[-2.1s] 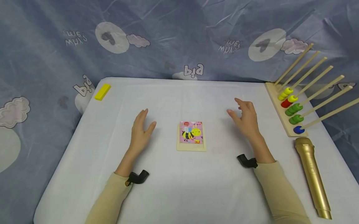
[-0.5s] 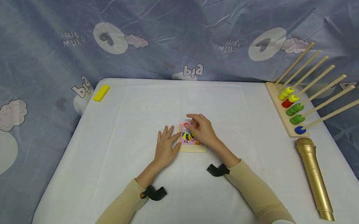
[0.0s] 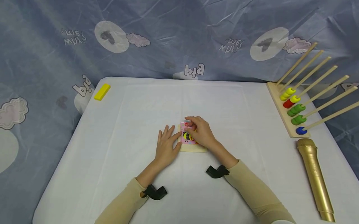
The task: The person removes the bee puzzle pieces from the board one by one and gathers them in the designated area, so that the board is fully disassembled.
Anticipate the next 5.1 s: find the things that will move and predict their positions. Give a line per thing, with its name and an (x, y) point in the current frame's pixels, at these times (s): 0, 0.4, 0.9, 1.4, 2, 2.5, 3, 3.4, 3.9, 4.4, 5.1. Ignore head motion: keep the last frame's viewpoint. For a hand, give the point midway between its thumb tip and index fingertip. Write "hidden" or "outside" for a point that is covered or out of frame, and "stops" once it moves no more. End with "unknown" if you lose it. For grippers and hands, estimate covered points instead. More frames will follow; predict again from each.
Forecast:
pink puzzle piece with red patch: (184, 126) (184, 125) (184, 125) (184, 125) (185, 123) (214, 112) (218, 112) stops
right hand: (189, 124) (188, 125) (189, 126) (189, 126) (191, 122) (221, 110) (226, 111) (226, 111) (230, 109) (222, 110) (199, 121)

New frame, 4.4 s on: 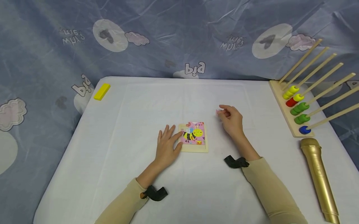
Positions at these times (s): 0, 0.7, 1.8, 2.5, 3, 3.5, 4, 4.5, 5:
pink puzzle piece with red tab: (192, 125) (192, 125) (192, 124) (192, 124) (192, 125) (193, 124) (200, 119) (230, 108) (229, 112)
right hand: (224, 109) (199, 121) (199, 124) (199, 125) (199, 125) (201, 123) (209, 116) (238, 105) (237, 108)

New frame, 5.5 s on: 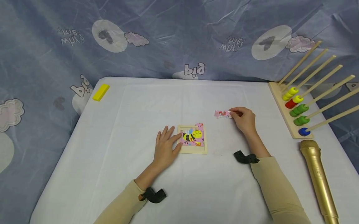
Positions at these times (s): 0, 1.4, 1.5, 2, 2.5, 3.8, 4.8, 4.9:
right hand: (235, 111) (235, 111) (236, 110) (226, 109) (209, 121) (205, 126) stops

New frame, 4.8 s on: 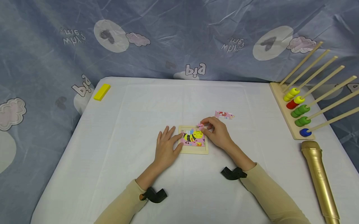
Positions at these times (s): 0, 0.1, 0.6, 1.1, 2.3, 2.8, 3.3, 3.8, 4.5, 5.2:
pink puzzle piece with yellow tab: (201, 126) (201, 126) (210, 118) (238, 113) (237, 116) stops
right hand: (205, 127) (205, 126) (216, 117) (244, 110) (245, 115) (245, 115) (248, 113) (245, 108) (201, 121) (191, 128)

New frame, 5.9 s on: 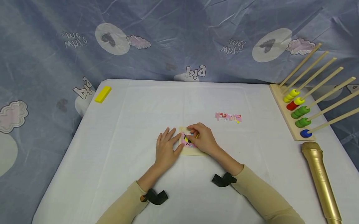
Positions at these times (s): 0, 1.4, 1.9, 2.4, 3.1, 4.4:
puzzle piece with bee tail: (185, 136) (185, 136) (187, 134) (199, 124) (220, 117) (218, 122)
right hand: (191, 133) (192, 135) (192, 132) (206, 122) (229, 115) (226, 121)

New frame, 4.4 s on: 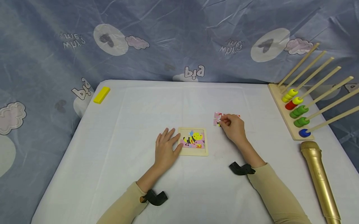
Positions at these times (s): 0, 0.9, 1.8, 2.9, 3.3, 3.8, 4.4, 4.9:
right hand: (225, 121) (224, 122) (227, 117) (195, 134) (195, 135) (197, 137) stops

